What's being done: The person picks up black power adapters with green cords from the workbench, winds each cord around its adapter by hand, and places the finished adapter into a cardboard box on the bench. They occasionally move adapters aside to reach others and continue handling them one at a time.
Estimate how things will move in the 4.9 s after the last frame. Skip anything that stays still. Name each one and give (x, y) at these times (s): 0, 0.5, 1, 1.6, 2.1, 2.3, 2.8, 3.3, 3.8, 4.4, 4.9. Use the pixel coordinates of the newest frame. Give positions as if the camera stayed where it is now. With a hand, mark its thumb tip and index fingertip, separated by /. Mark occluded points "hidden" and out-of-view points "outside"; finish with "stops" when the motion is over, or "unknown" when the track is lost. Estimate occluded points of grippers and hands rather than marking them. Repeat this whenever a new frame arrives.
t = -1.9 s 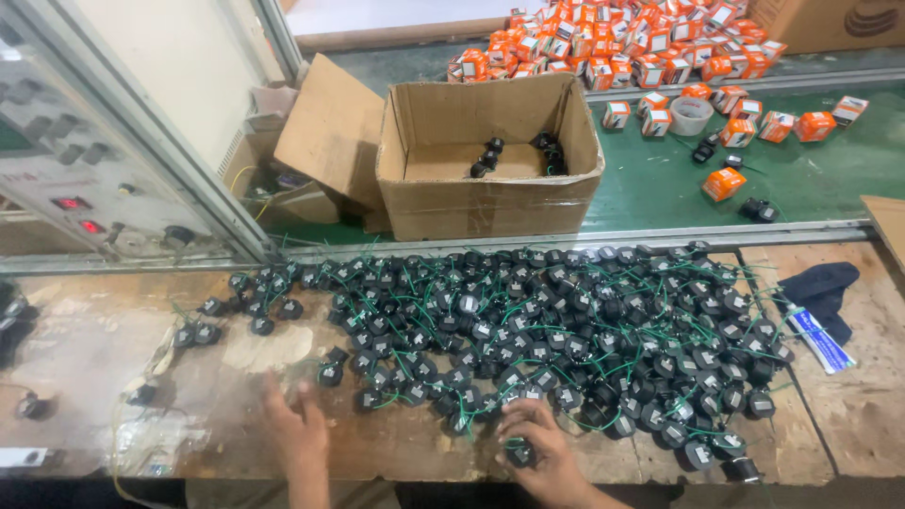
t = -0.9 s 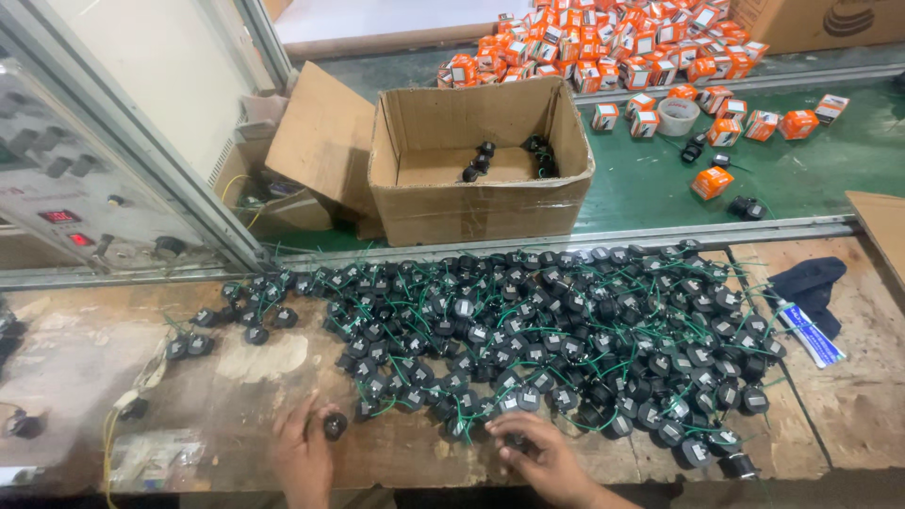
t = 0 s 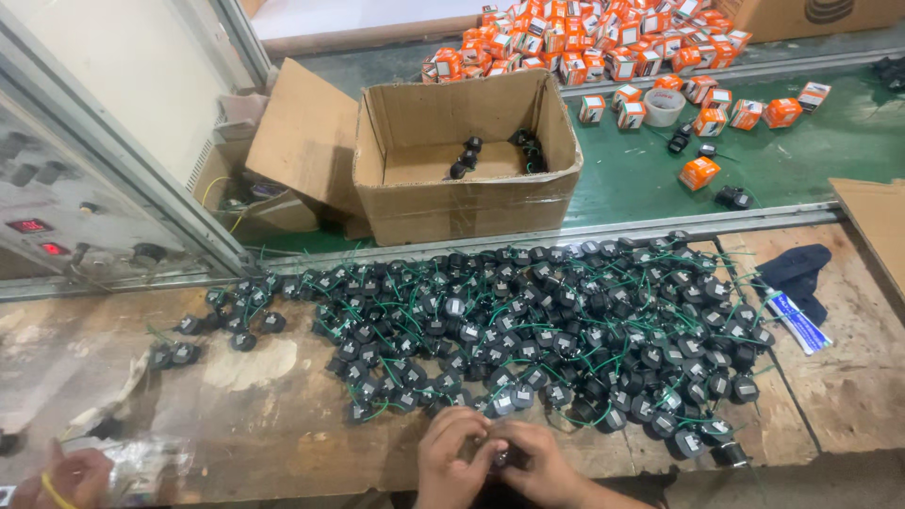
black adapter with green cord: (515, 455) (502, 448) (509, 447) (513, 451) (528, 458) (519, 472) (523, 452) (519, 462) (514, 478) (506, 138) hidden
black adapter with green cord: hidden (352, 381) (344, 387) (502, 433) hidden hidden hidden hidden hidden hidden hidden
black adapter with green cord: hidden hidden hidden (361, 418) (361, 418) (361, 423) (421, 455) (494, 455) (487, 465) hidden hidden
left hand: (501, 442)/(478, 436) (360, 403)/(350, 389) (337, 381)/(335, 369) (493, 458)/(488, 443) (350, 405)/(343, 396) (375, 421)/(363, 402) (416, 440)/(409, 434) (496, 472)/(479, 463) (502, 470)/(478, 458) (368, 417)/(374, 398) (352, 414)/(354, 400)
right hand: (498, 471)/(489, 439) (492, 465)/(477, 427) (491, 458)/(481, 448) (497, 479)/(496, 435) (494, 485)/(511, 462) (488, 499)/(500, 476) (500, 476)/(490, 428) (491, 483)/(493, 451) (481, 495)/(477, 468) (505, 134)/(517, 113) (520, 414)/(503, 391)

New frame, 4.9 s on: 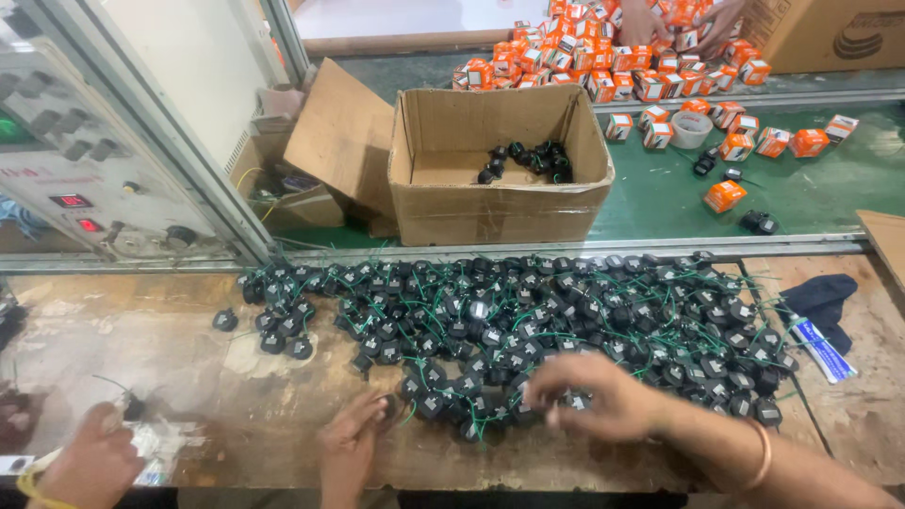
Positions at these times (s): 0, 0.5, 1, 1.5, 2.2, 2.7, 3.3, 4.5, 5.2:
black adapter with green cord: (389, 407) (531, 443) (522, 467) (531, 466) (533, 463) (543, 446) (534, 466) (557, 284) hidden
black adapter with green cord: (361, 363) (361, 363) (361, 363) (361, 363) (356, 397) (520, 436) (533, 438) hidden hidden
left hand: (376, 411)/(380, 396) (520, 423)/(530, 412) (514, 451)/(517, 444) (395, 395)/(382, 372) (371, 393)/(356, 383) (516, 432)/(520, 413) (530, 441)/(532, 428) (380, 391)/(362, 375) (394, 403)/(387, 389)
right hand: (556, 420)/(539, 396) (525, 466)/(519, 424) (519, 484)/(513, 448) (509, 479)/(511, 449) (516, 486)/(508, 444) (532, 457)/(521, 426) (559, 426)/(516, 405) (556, 291)/(551, 245) (560, 408)/(548, 402)

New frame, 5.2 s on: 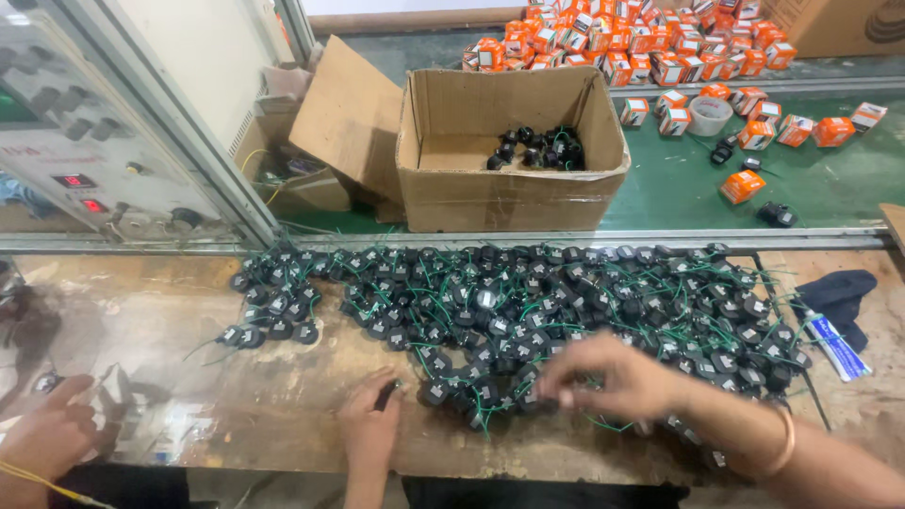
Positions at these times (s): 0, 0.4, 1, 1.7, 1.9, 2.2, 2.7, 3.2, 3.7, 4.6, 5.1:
black adapter with green cord: (386, 394) (536, 425) (541, 431) (532, 441) (536, 440) (534, 427) (543, 418) (548, 431) (531, 433) (546, 438) (547, 449)
black adapter with green cord: hidden hidden hidden hidden (400, 369) (420, 387) (532, 405) (533, 426) hidden hidden hidden
black adapter with green cord: hidden hidden hidden hidden hidden hidden hidden hidden hidden (383, 372) (538, 433)
left hand: (400, 389)/(393, 375) (537, 422)/(534, 407) (528, 437)/(531, 425) (410, 350)/(403, 327) (408, 363)/(399, 352) (428, 377)/(426, 370) (532, 389)/(539, 377) (533, 417)/(518, 400) (431, 398)/(452, 374) (379, 364)/(383, 353) (531, 412)/(537, 406)
right hand: (568, 400)/(556, 395) (516, 466)/(512, 415) (524, 451)/(522, 424) (522, 454)/(511, 422) (522, 457)/(511, 421) (517, 442)/(517, 393) (526, 417)/(530, 377) (531, 433)/(532, 401) (518, 453)/(510, 414) (527, 448)/(522, 434) (526, 454)/(523, 415)

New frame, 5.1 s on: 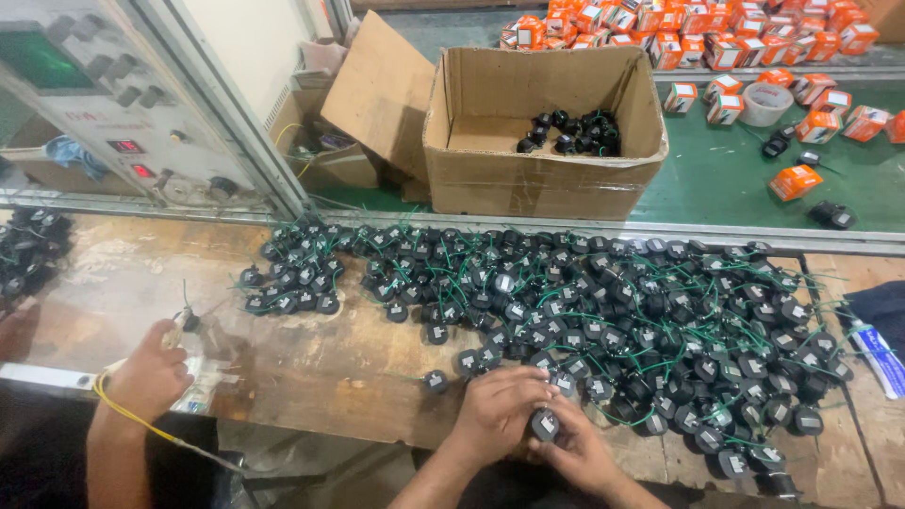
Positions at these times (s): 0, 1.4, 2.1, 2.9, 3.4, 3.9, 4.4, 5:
black adapter with green cord: hidden (401, 381) (548, 421) (544, 425) (550, 419) (553, 425) (541, 426) (544, 428)
black adapter with green cord: hidden hidden hidden (426, 354) (456, 382) (537, 413) hidden hidden
black adapter with green cord: hidden hidden hidden hidden (431, 351) (431, 351) (431, 351) (448, 368)
left hand: (537, 400)/(543, 394) (414, 366)/(398, 351) (552, 408)/(557, 402) (440, 349)/(429, 335) (455, 371)/(440, 347) (540, 429)/(519, 415) (446, 386)/(463, 365) (444, 370)/(460, 356)
right hand: (532, 444)/(533, 405) (569, 185)/(567, 171) (537, 434)/(534, 404) (534, 439)/(527, 413) (533, 438)/(534, 390) (534, 440)/(534, 395) (527, 445)/(525, 400) (530, 437)/(519, 426)

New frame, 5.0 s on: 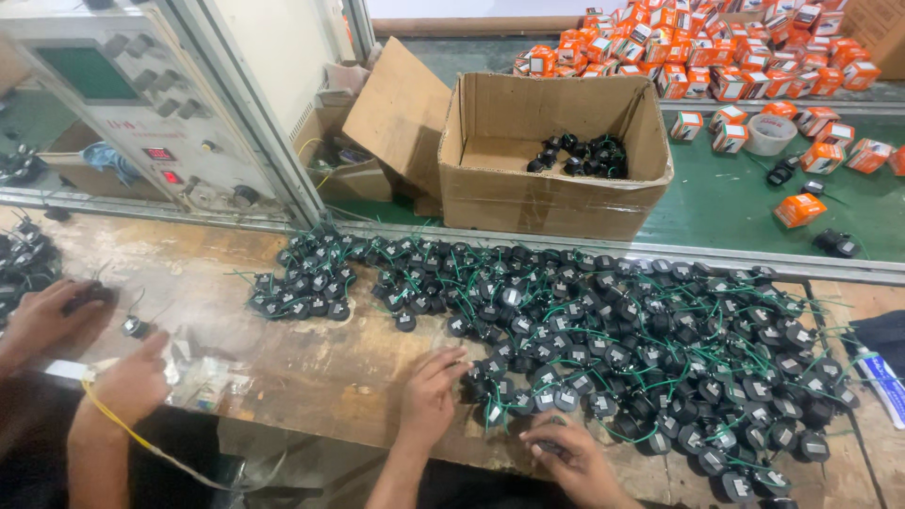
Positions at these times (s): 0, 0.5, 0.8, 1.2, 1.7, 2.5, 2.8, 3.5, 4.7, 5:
black adapter with green cord: (549, 444) (552, 438) (550, 444) (551, 453) (573, 450) (557, 460) stops
black adapter with green cord: (455, 379) (452, 401) (545, 442) (540, 454) hidden hidden hidden hidden hidden hidden
left hand: (451, 381)/(468, 367) (446, 385)/(442, 369) (528, 415)/(528, 412) (534, 426)/(528, 408) (509, 471)/outside (197, 360)/(211, 353) (194, 362)/(194, 365) (69, 344)/(84, 333) (410, 375)/(391, 349) (470, 372)/(465, 350)
right hand: (535, 453)/(524, 441) (536, 456)/(531, 416) (537, 463)/(536, 419) (536, 466)/(537, 440) (538, 462)/(553, 441) (526, 474)/(541, 452) (526, 478)/(541, 456) (526, 473)/(545, 454) (522, 472)/(536, 453) (519, 472)/(530, 451)

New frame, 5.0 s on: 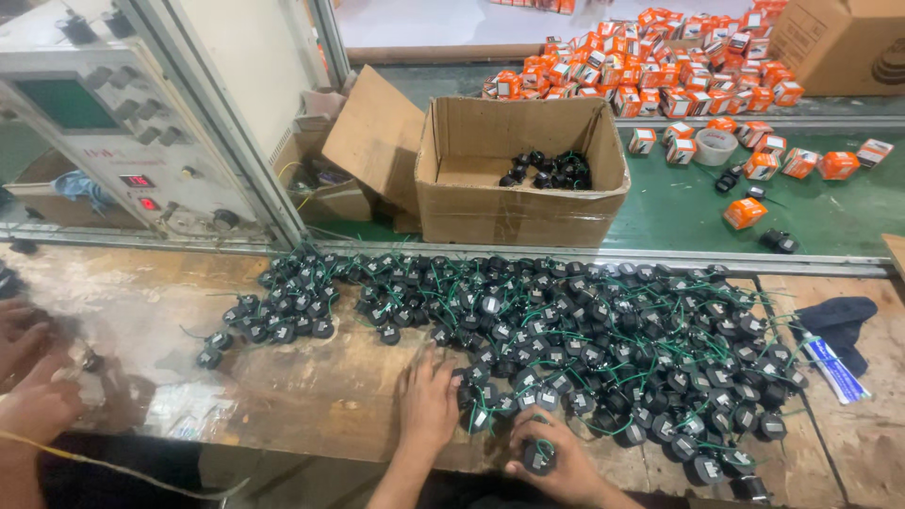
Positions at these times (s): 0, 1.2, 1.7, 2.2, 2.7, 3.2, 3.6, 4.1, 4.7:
black adapter with green cord: (539, 455) (545, 457) (547, 458) (551, 426) (548, 431) (555, 434) (603, 291) (556, 175) hidden
black adapter with green cord: (455, 385) (527, 438) (522, 450) hidden hidden hidden hidden hidden hidden
black adapter with green cord: hidden (450, 378) (450, 378) (451, 381) (528, 429) (531, 441) hidden hidden hidden
left hand: (456, 378)/(450, 357) (530, 412)/(538, 406) (527, 443)/(512, 429) (458, 384)/(458, 369) (528, 409)/(527, 396) (533, 425)/(521, 425) (441, 377)/(440, 365) (463, 407)/(486, 402) (492, 395)/(488, 380)
right hand: (508, 470)/(517, 448) (519, 464)/(529, 416) (518, 474)/(522, 439) (554, 437)/(539, 408) (544, 442)/(536, 405) (544, 453)/(537, 416) (586, 315)/(587, 279) (571, 171)/(569, 158) (531, 459)/(526, 411)

